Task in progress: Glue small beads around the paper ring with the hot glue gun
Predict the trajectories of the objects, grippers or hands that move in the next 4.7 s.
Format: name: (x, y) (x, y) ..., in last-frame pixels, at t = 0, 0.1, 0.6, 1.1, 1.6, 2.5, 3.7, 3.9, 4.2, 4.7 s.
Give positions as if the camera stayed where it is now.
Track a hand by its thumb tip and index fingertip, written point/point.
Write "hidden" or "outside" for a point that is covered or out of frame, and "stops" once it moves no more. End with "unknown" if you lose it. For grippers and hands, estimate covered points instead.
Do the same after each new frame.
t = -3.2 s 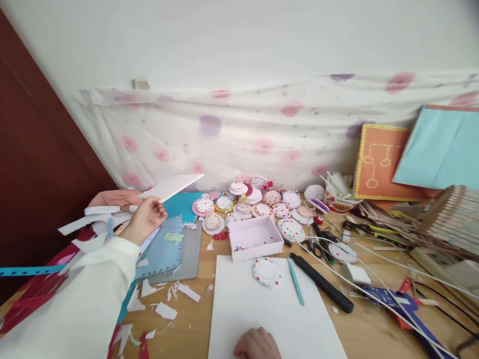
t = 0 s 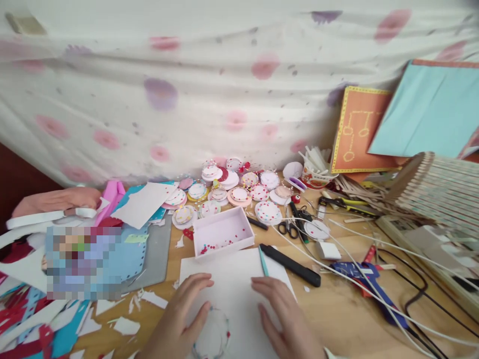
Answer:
pale pink bead box: (223, 232) (223, 232) (223, 232) (222, 239) (213, 237) (211, 235) (191, 260) (183, 267) (201, 259) (210, 253)
teal tweezers: (263, 262) (263, 262) (261, 261) (262, 271) (258, 268) (261, 276) (260, 278) (256, 274) (257, 278) (278, 285)
blue hot glue gun: (364, 278) (364, 278) (364, 278) (364, 278) (364, 278) (352, 268) (365, 276) stops
left hand: (204, 302)/(213, 285) (211, 293)/(219, 276) (206, 273)/(216, 258) (194, 266)/(205, 263) (184, 265)/(197, 257) (192, 263)/(198, 250) (150, 308)/(169, 300) (144, 316)/(163, 307) (165, 304)/(180, 294) (178, 297)/(194, 281)
right hand: (263, 307)/(248, 289) (280, 282)/(270, 278) (264, 281)/(257, 274) (261, 282)/(257, 275) (264, 282)/(255, 273) (350, 276)/(342, 263) (262, 292)/(258, 280) (267, 295)/(256, 289) (273, 297)/(261, 297) (288, 290)/(285, 291)

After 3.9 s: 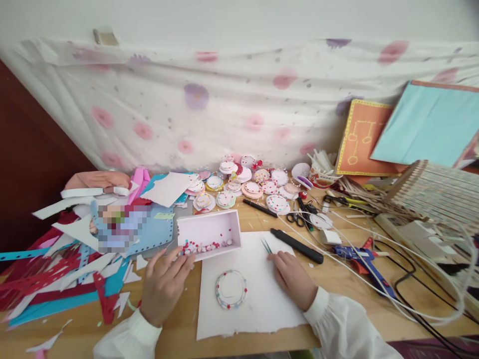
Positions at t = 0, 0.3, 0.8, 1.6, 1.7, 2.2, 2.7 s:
pale pink bead box: (209, 234) (222, 231) (228, 228) (230, 231) (230, 231) (228, 226) (227, 222)
teal tweezers: (267, 248) (268, 251) (289, 251) (229, 238) (240, 237) (272, 252) (456, 321)
left hand: (185, 260)/(198, 257) (199, 256)/(209, 252) (206, 255)/(218, 246) (208, 260)/(216, 253) (208, 259)/(216, 252) (201, 252)/(214, 240) (205, 249)/(211, 233)
right hand: (277, 265)/(267, 261) (282, 266)/(271, 266) (296, 254)/(294, 257) (227, 239)/(227, 243) (237, 238)/(238, 242) (283, 243)/(278, 248) (411, 299)/(409, 297)

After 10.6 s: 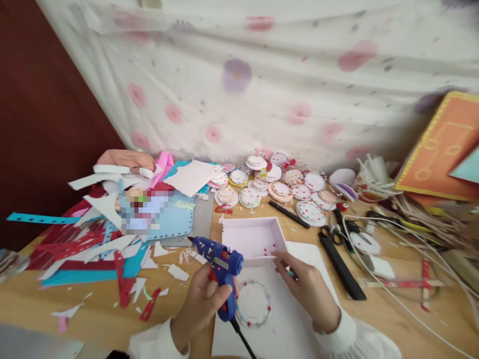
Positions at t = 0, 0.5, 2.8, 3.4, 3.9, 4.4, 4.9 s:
pale pink bead box: (253, 240) (256, 236) (255, 241) (249, 251) (254, 248) (263, 253) (257, 244)
teal tweezers: (290, 271) (287, 238) (274, 251) (268, 245) (265, 252) (275, 268) (255, 249)
blue hot glue gun: (222, 267) (221, 247) (229, 271) (198, 285) (209, 259) (210, 260) (214, 257)
left hand: (231, 284)/(232, 278) (230, 261)/(229, 257) (228, 293)/(227, 267) (208, 298)/(210, 289) (216, 270)/(216, 267) (218, 274)/(218, 270) (221, 268)/(219, 268)
right hand: (280, 263)/(274, 254) (296, 208)/(287, 235) (266, 252)/(270, 253) (263, 237)/(262, 240) (262, 251)/(260, 252) (267, 266)/(266, 269) (248, 248)/(253, 250)

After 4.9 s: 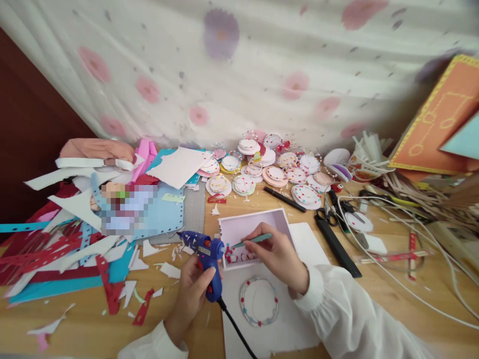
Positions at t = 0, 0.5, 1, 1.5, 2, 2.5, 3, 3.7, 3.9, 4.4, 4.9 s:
pale pink bead box: (253, 235) (248, 231) (253, 228) (255, 237) (255, 237) (255, 237) (255, 237) (255, 237) (255, 237) (253, 233) (248, 222)
teal tweezers: (251, 241) (248, 234) (241, 237) (285, 256) (284, 269) (284, 282) (284, 297) (280, 342) (273, 351) (228, 253) (223, 249)
blue hot glue gun: (207, 254) (208, 253) (209, 256) (202, 271) (231, 284) (271, 301) (331, 290) (316, 282) (315, 279) (324, 244) (318, 269)
large white paper sheet: (279, 299) (279, 299) (279, 299) (279, 299) (279, 299) (279, 299) (279, 299) (279, 299) (279, 299) (279, 299) (262, 284)
small blue bead: hidden hidden hidden (246, 241) hidden hidden hidden (287, 315) (285, 313) (232, 243) (224, 239)
left hand: (215, 265)/(214, 264) (216, 264)/(214, 260) (215, 267)/(215, 264) (205, 282)/(214, 277) unknown
right hand: (244, 241)/(249, 242) (240, 234)/(245, 235) (236, 240)/(236, 242) (274, 259)/(274, 256) outside/(266, 351) outside/(287, 356) (317, 325)/(310, 315) (289, 322)/(295, 309) (287, 321)/(292, 302) (309, 257)/(303, 247) (305, 276)/(307, 280)

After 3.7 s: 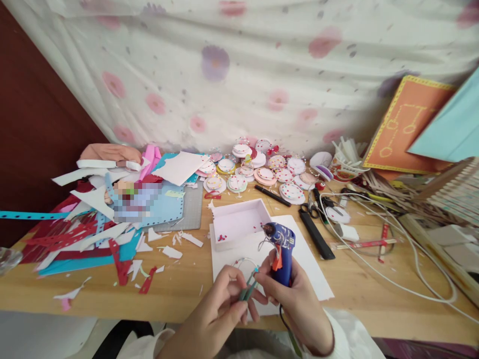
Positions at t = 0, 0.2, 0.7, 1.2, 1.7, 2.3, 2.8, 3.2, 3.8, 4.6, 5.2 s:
pale pink bead box: (242, 222) (242, 222) (241, 221) (240, 215) (235, 205) stops
teal tweezers: (250, 285) (245, 292) (218, 232) (214, 230) (212, 225) (223, 226) (224, 229) stops
blue hot glue gun: (281, 246) (280, 244) (296, 226) (292, 246) (281, 221) (291, 213) (276, 227) stops
large white paper sheet: (268, 264) (268, 264) (268, 264) (248, 262) (253, 258) stops
small blue bead: (257, 268) (256, 268) (222, 225) (216, 223) (214, 218) (232, 222) (237, 226) stops
left hand: (247, 300)/(247, 294) (247, 295)/(252, 296) (219, 240)/(224, 239) (216, 237)/(220, 235) (213, 233)/(220, 232) (221, 230)/(222, 227) (224, 233)/(225, 231) stops
right hand: (257, 272)/(266, 268) (256, 272)/(264, 264) (283, 236)/(281, 230) (280, 251)/(283, 257) (272, 229)/(272, 231) (284, 221)/(283, 225) (268, 232)/(277, 239) (268, 234)/(276, 240) (269, 235)/(279, 242) stops

